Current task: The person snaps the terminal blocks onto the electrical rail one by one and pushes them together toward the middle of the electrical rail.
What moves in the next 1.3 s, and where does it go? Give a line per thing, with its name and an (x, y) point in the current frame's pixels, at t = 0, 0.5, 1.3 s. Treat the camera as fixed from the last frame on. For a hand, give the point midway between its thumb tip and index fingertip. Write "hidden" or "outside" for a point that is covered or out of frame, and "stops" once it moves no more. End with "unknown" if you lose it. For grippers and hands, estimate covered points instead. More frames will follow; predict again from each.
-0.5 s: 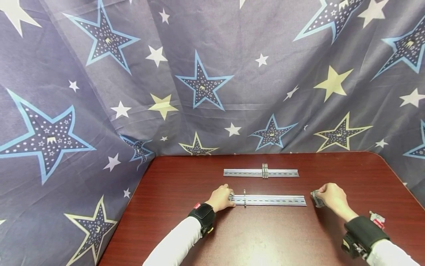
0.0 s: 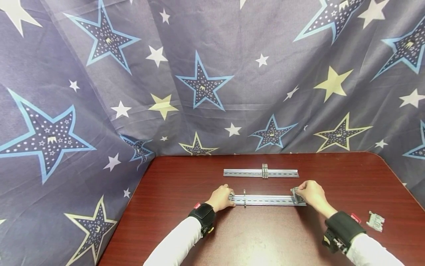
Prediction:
gray terminal block: (297, 195) (284, 197) (263, 201)

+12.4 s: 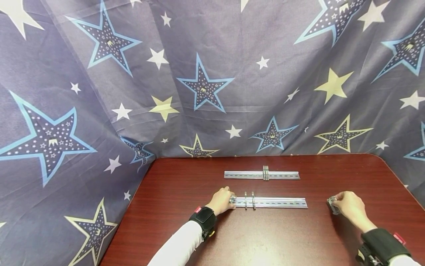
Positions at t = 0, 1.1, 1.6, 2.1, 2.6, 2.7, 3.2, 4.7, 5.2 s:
gray terminal block: (333, 205) (304, 199) (290, 198) (280, 199) (270, 200) (268, 200) (265, 201) hidden (262, 202)
right hand: (326, 201) (296, 195) (282, 195) unknown

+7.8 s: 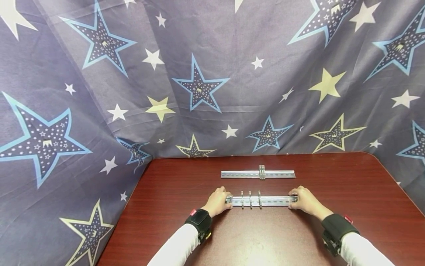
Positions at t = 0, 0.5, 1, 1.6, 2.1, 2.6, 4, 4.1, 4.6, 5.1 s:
left hand: (224, 202) (223, 202) (227, 195) (243, 192) (250, 196) (252, 197) (258, 198) (258, 197) (257, 197) (250, 194)

